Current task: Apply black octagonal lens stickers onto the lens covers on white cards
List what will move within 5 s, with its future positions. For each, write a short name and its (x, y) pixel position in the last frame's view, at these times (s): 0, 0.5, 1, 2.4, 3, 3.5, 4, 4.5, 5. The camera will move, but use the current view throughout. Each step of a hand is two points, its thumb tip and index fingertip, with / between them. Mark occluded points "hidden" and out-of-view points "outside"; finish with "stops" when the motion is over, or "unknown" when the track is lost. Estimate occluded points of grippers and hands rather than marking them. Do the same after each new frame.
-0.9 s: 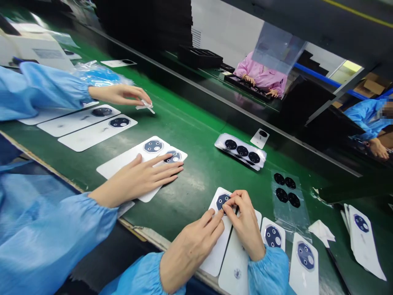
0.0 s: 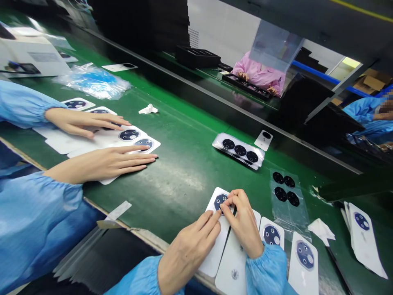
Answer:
left hand: (212, 232)/(219, 224) (212, 230)/(222, 223) (212, 231)/(220, 225) (262, 172)/(260, 166) (213, 231)/(219, 227) (211, 226)/(219, 224) (220, 211)/(229, 210) (211, 213)/(223, 209) (211, 217)/(222, 210)
right hand: (225, 204)/(223, 208) (232, 195)/(230, 203) (246, 204)/(243, 214) (225, 208)/(221, 213) (227, 197)/(228, 205) (231, 196)/(232, 203) (263, 210)/(257, 228) (258, 211)/(253, 226) (247, 211)/(244, 213)

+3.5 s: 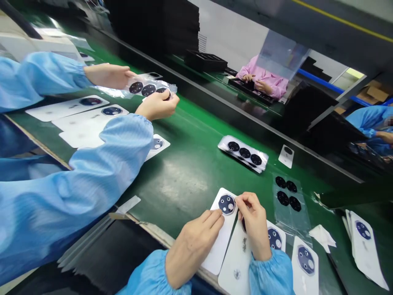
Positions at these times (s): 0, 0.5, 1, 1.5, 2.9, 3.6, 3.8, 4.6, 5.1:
left hand: (217, 223)/(224, 223) (225, 211)/(233, 210) (217, 211)/(228, 208) (217, 216)/(226, 209) (217, 220)/(225, 212) (217, 217)/(224, 212) (216, 217)/(223, 213) (230, 207)/(232, 210) (229, 207)/(230, 208)
right hand: (237, 196)/(236, 203) (267, 211)/(260, 229) (262, 212)/(257, 227) (252, 211)/(249, 214) (232, 207)/(229, 210) (232, 200)/(230, 207) (236, 198)/(235, 204) (259, 209)/(252, 222) (262, 209)/(256, 225)

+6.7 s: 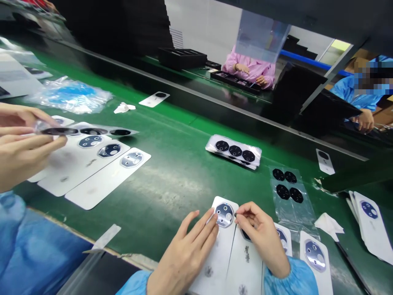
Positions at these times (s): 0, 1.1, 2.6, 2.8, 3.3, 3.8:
right hand: (237, 214)/(236, 216) (231, 220)/(226, 223) (230, 210)/(225, 214) (230, 210)/(224, 214) (226, 207)/(221, 212) (227, 208)/(221, 214)

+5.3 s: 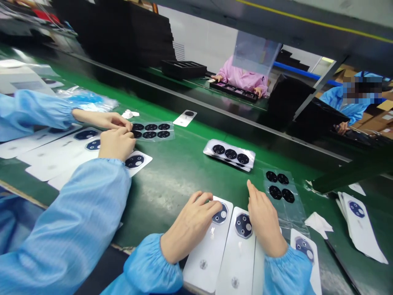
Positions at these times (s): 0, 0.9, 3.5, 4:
left hand: (208, 208)/(221, 213) (219, 198)/(227, 201) (234, 234)/(248, 234) (235, 226)/(247, 230)
right hand: (257, 200)/(248, 183) (221, 260)/(213, 247) (254, 268)/(240, 261) (256, 264)/(242, 261)

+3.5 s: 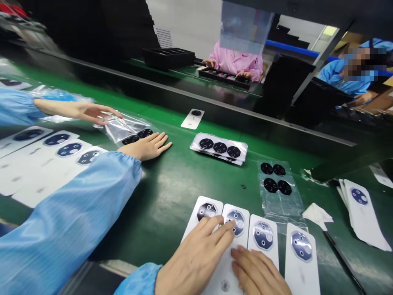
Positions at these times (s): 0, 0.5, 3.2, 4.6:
left hand: (220, 240)/(236, 237) (223, 228)/(238, 231) (253, 244)/(271, 240) (263, 220)/(274, 230)
right hand: (243, 275)/(230, 265) (246, 269)/(232, 265) (288, 284)/(272, 273) (279, 278)/(262, 261)

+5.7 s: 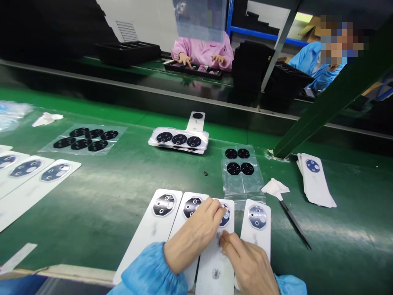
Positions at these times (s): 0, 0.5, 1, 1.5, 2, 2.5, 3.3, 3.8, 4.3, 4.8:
blue protective film: hidden hidden hidden hidden hidden (221, 218) (216, 203) (213, 283) (285, 273) (286, 255)
left hand: (211, 217)/(225, 214) (217, 212)/(224, 218) (221, 212)/(225, 223) (223, 214)/(226, 223) (222, 214)/(226, 223) (217, 211)/(217, 222) (208, 192)/(210, 199) (207, 263)/(211, 274) (248, 259)/(257, 255) (246, 253)/(255, 245)
right hand: (229, 251)/(220, 241) (228, 250)/(220, 241) (230, 249)/(221, 245) (247, 220)/(233, 218) (244, 219)/(233, 218) (246, 220)/(232, 218) (246, 221)/(232, 218) (250, 231)/(240, 223) (283, 252)/(276, 256) (273, 248)/(268, 242)

